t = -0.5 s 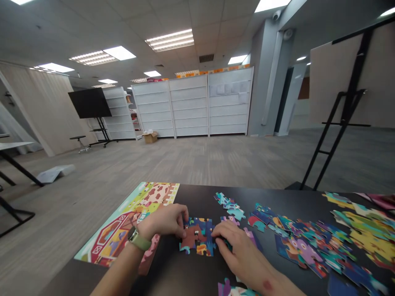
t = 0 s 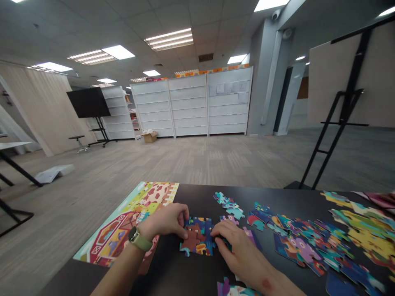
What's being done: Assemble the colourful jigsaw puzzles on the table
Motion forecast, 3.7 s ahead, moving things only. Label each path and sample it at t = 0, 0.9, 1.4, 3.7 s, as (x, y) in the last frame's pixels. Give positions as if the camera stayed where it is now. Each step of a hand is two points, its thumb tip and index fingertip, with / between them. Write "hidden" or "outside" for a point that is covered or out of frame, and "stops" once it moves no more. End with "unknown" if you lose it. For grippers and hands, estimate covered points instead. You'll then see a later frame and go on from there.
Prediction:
left hand: (185, 241)/(187, 223) (189, 243)/(191, 230) (190, 244)/(191, 231) unknown
right hand: (218, 236)/(212, 240) (216, 248)/(204, 245) (217, 247)/(205, 244) (257, 234)/(253, 218)

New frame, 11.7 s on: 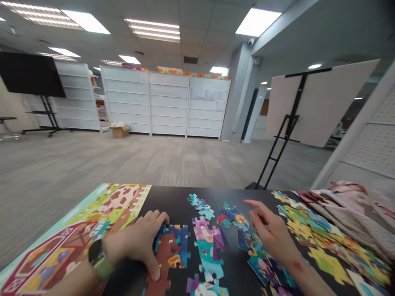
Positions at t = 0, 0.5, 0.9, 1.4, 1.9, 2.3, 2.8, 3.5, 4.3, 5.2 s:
dark blue puzzle piece with orange moon: (241, 222) (242, 221) (243, 227) (241, 222) (165, 234) (171, 231) (174, 226) (170, 230) (175, 224) (173, 217)
light blue leaf-pattern puzzle piece: (202, 206) (202, 206) (202, 206) (202, 206) (202, 206) (202, 206) (202, 206) (202, 206) (202, 203) outside
left hand: (155, 282)/(168, 229) (163, 249)/(173, 221) (165, 254)/(175, 222) (158, 278)/(167, 233) (166, 228)/(170, 218) (171, 225)/(175, 228) (177, 236)/(176, 235) (173, 233)/(173, 233) (178, 238)/(177, 229) (154, 290)/(177, 220)
right hand: (251, 210)/(244, 203) (243, 226)/(241, 217) (245, 237)/(237, 217) (237, 224)/(233, 209) (168, 231)/(161, 228) (200, 239)/(189, 238) (238, 214)/(229, 214) (232, 225)/(223, 226) (201, 208)/(204, 200) (170, 295)/outside

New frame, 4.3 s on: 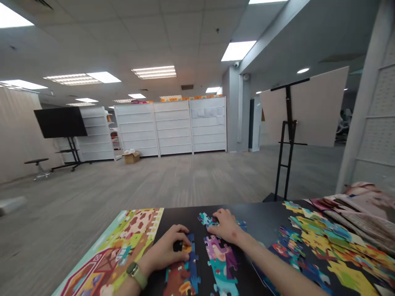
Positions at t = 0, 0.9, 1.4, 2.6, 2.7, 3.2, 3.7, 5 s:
light blue leaf-pattern puzzle piece: (211, 221) outside outside outside stops
left hand: (191, 258)/(190, 249) outside/(189, 240) outside/(191, 240) (183, 242)/(187, 236) (183, 243)/(187, 237) (184, 263)/(189, 239) stops
right hand: (211, 227)/(212, 218) outside outside (250, 236)/(236, 233) (251, 238)/(235, 237) (236, 286)/(226, 260) outside (242, 277)/(227, 276)

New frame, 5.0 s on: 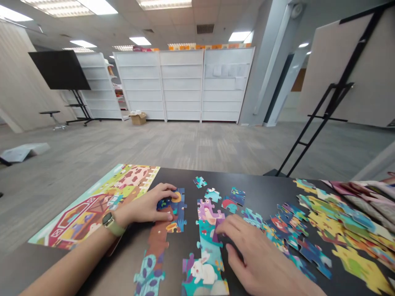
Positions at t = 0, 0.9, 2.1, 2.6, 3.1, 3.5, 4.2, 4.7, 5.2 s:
white rabbit puzzle section: (204, 274) (210, 288) (212, 295) stops
pink, purple and teal puzzle section: (209, 224) (215, 239) (219, 233) stops
teal and purple plant puzzle piece: hidden hidden hidden hidden (276, 265) (266, 250) (164, 292) (166, 293) outside
left hand: (172, 217)/(179, 199) (169, 217)/(178, 201) (166, 223)/(174, 207) (166, 224)/(174, 206) (166, 224)/(174, 207) (165, 225)/(173, 207) (166, 228)/(174, 205) (166, 225)/(174, 205) (167, 224)/(174, 205)
right hand: (232, 247)/(215, 242) outside/(212, 247) unknown

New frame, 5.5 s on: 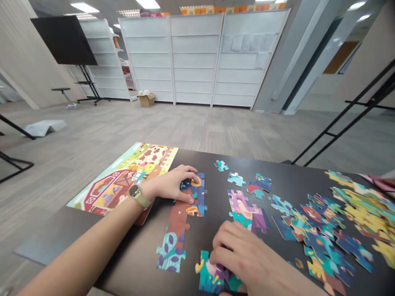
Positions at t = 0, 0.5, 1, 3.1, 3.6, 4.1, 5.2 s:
teal and purple plant puzzle piece: (212, 273) (211, 269) (213, 272) (215, 265) hidden hidden (214, 265)
yellow plant puzzle piece: (323, 274) (323, 274) (323, 274) hidden (191, 252) (190, 252) (189, 256)
left hand: (194, 203)/(199, 186) (194, 202)/(199, 187) (193, 201)/(199, 186) (193, 205)/(197, 187) (192, 204)/(198, 186) (188, 203)/(194, 185) (192, 220)/(204, 185)

